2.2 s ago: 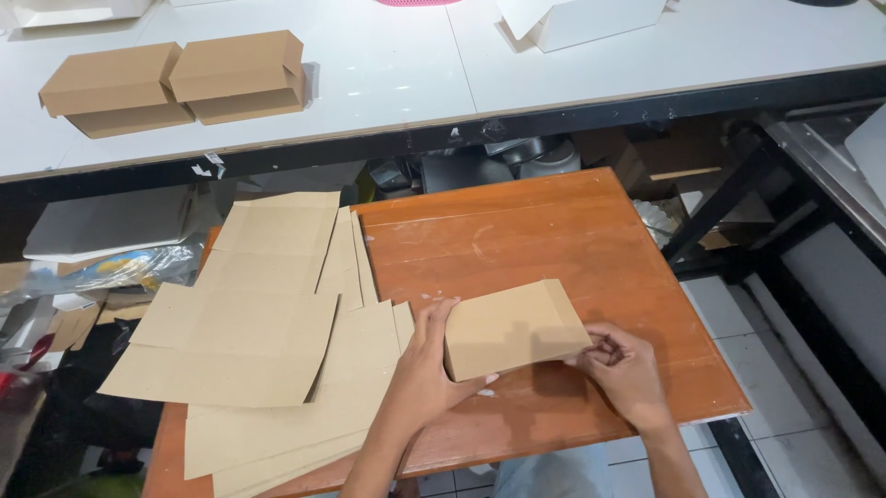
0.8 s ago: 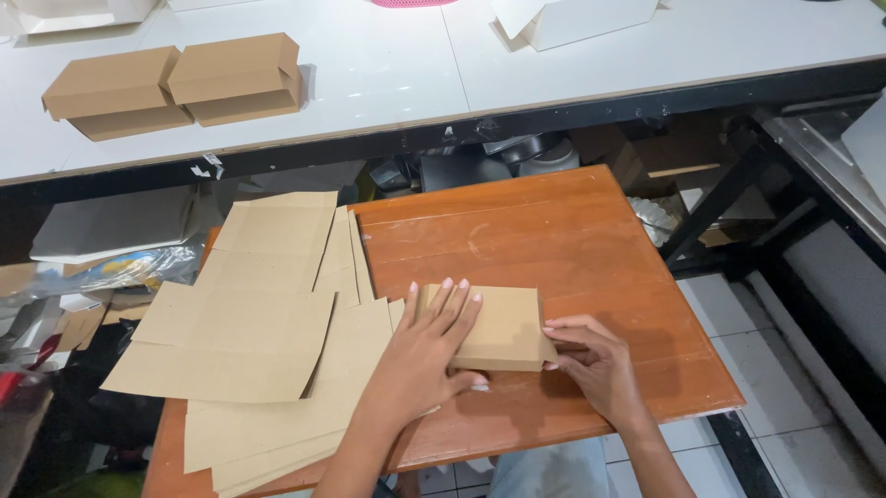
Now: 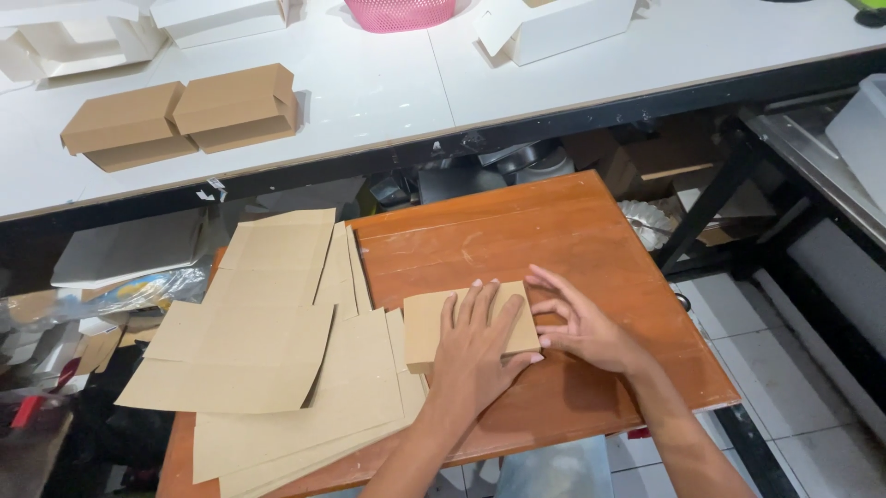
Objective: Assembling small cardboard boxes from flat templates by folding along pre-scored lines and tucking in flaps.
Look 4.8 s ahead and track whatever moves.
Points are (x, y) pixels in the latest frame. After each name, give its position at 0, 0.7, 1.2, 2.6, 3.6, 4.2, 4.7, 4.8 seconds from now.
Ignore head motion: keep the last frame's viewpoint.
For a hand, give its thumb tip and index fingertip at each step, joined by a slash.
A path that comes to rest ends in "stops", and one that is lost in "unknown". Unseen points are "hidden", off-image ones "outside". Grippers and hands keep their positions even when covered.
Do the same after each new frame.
folded brown cardboard box: (468, 326) (469, 326) (470, 332) (481, 314) (474, 293) (475, 282) (473, 279) (470, 276)
left hand: (539, 355)/(517, 301) (409, 377)/(396, 354) (415, 384)/(403, 345) (422, 354)/(418, 318) (437, 351)/(431, 269) (438, 338)/(440, 249) (446, 328)/(441, 249) (441, 324)/(438, 249)
right hand: (538, 339)/(533, 270) (542, 342)/(519, 307) (541, 359)/(523, 306) (540, 341)/(547, 291) (525, 321)/(537, 306) (527, 314)/(509, 235) (521, 312)/(506, 234) (518, 312)/(504, 234)

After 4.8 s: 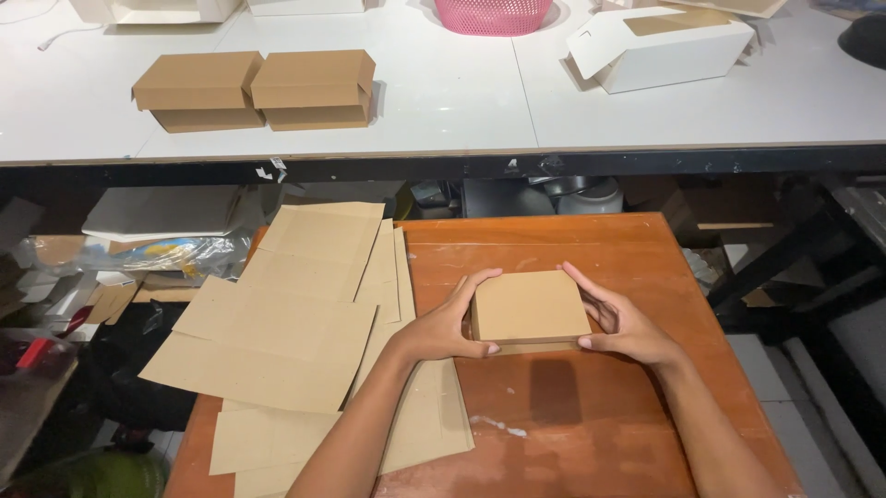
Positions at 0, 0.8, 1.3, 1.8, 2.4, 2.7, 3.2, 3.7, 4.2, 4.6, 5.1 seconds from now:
folded brown cardboard box: (530, 310) (532, 310) (529, 308) (524, 302) (539, 294) (536, 292) (531, 298) (534, 299) (534, 304) (617, 248) (634, 241)
left hand: (499, 359)/(502, 275) (506, 377)/(502, 267) (504, 382)/(499, 267) (488, 355)/(510, 309) (479, 320)/(506, 284) (480, 344)/(480, 276) (503, 327)/(491, 241) (497, 352)/(499, 257) (457, 351)/(437, 262) (213, 331)/(166, 315) (199, 365)/(169, 334)
right hand: (573, 356)/(568, 269) (565, 364)/(572, 258) (556, 338)/(558, 256) (560, 337)/(563, 259) (569, 331)/(577, 249) (563, 330)/(569, 258) (558, 342)/(561, 264) (567, 342)/(566, 252) (572, 339)/(574, 269) (641, 277)/(667, 223) (691, 294)/(725, 219)

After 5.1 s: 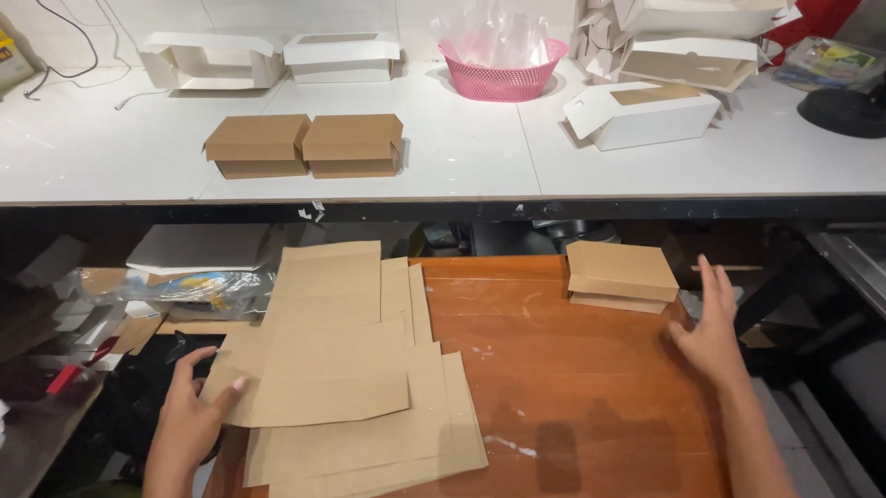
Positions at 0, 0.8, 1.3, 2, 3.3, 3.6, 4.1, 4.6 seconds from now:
flat brown cardboard box template: (324, 339) (532, 399) (536, 405) (545, 390) (528, 380) (526, 383) (559, 425) (552, 424)
left hand: (242, 378)/(215, 351) outside/(439, 477) (465, 476)/(458, 489) (484, 468)/(481, 419) outside/(541, 455) outside/(540, 459) outside (529, 332)/(511, 293)
right hand: (675, 324)/(699, 259) outside/(589, 480) (595, 474)/(581, 439) (569, 464)/(567, 470) (573, 479)/(555, 449) (613, 460)/(592, 439) (587, 487)/(576, 431) (575, 468)/(570, 444)

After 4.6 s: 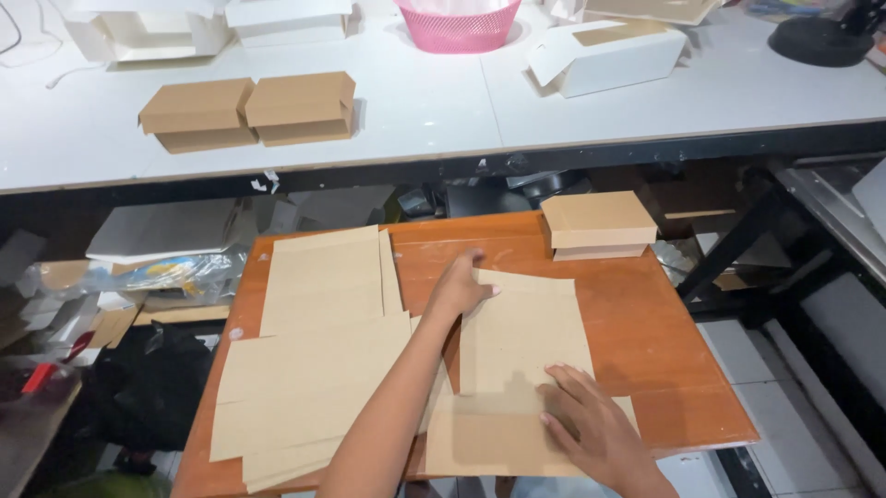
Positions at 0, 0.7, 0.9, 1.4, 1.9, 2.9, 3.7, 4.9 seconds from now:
flat brown cardboard box template: (526, 376) (526, 385) (526, 383) (526, 379) (525, 381) (527, 375) (539, 380) (526, 343)
left hand: (499, 289)/(481, 252) (507, 309)/(510, 302) (499, 296)/(486, 322) (509, 297)/(506, 305) (503, 303)/(497, 312) (509, 373)/(501, 354) (518, 363)/(508, 326) (506, 455)/(506, 464)
right hand: (546, 415)/(542, 394) (540, 309)/(531, 301) (534, 304)/(523, 302) (520, 300)/(515, 302) (531, 306)/(539, 311) (568, 365)/(540, 340) (513, 372)/(515, 325) (560, 234)/(543, 229)

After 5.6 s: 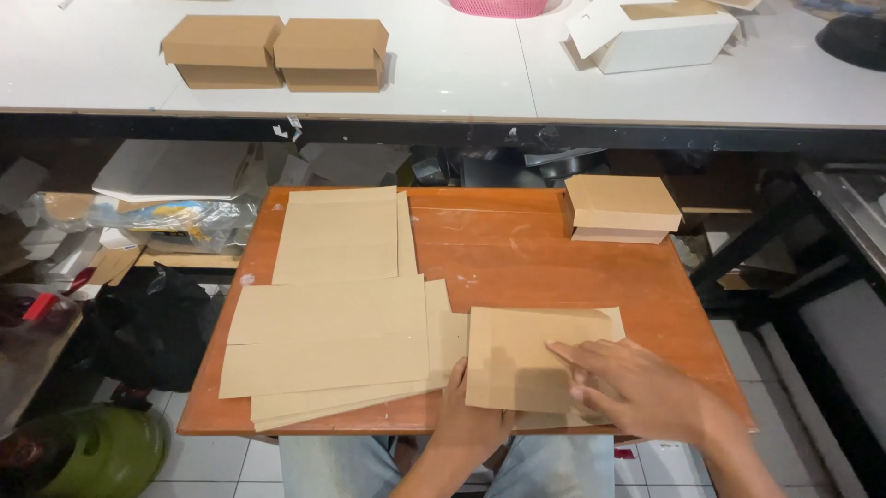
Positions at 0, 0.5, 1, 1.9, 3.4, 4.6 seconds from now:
folded brown cardboard box: (620, 208) (620, 208) (620, 208) (621, 208) (482, 61) (482, 61)
flat brown cardboard box template: (540, 360) (540, 344) (544, 370) (551, 366) (533, 365) (538, 338)
left hand: (512, 393)/(513, 358) (533, 401)/(515, 348) (526, 404)/(512, 344) (533, 363)/(526, 318) (507, 448)/(529, 406) (490, 419)/(464, 357)
right hand: (569, 383)/(547, 349) (524, 248)/(524, 254) (524, 329)/(555, 359) (641, 240)/(666, 176) (577, 200)/(585, 142) (647, 277)/(621, 268)

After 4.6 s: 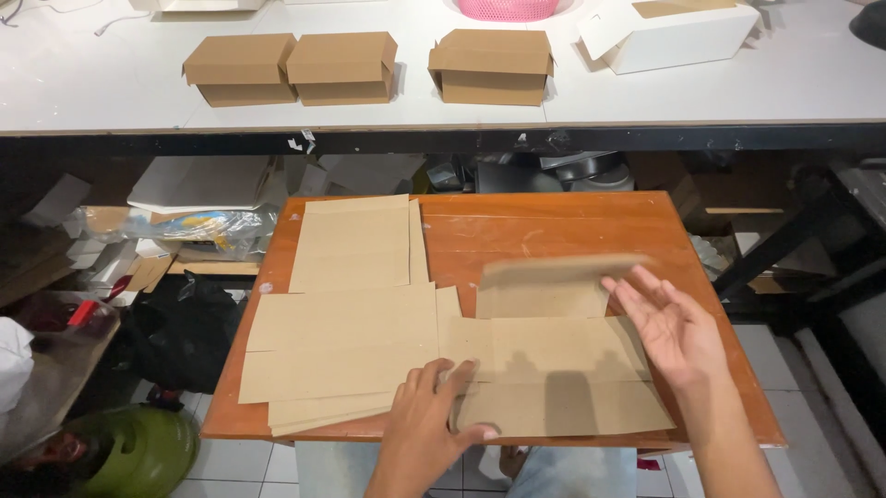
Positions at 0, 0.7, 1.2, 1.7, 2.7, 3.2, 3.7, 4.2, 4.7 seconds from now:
flat brown cardboard box template: (550, 346) (560, 332) (550, 329) (536, 311) (536, 315) (536, 313) (531, 320) (535, 320) (543, 320)
left hand: (500, 427)/(474, 364) (444, 451)/(494, 441) (483, 370)/(483, 358) (504, 413)/(489, 314) (529, 410)/(504, 326) (526, 409)/(507, 325) (532, 377)/(499, 319) (508, 363)/(464, 319) (519, 370)/(489, 323)
right hand: (664, 284)/(637, 274) (522, 462)/(536, 388) (545, 429)/(555, 438) (512, 350)/(518, 342) (607, 354)/(635, 311) (615, 350)/(607, 336) (590, 348)/(597, 327) (591, 365)/(616, 325) (616, 373)/(607, 320)

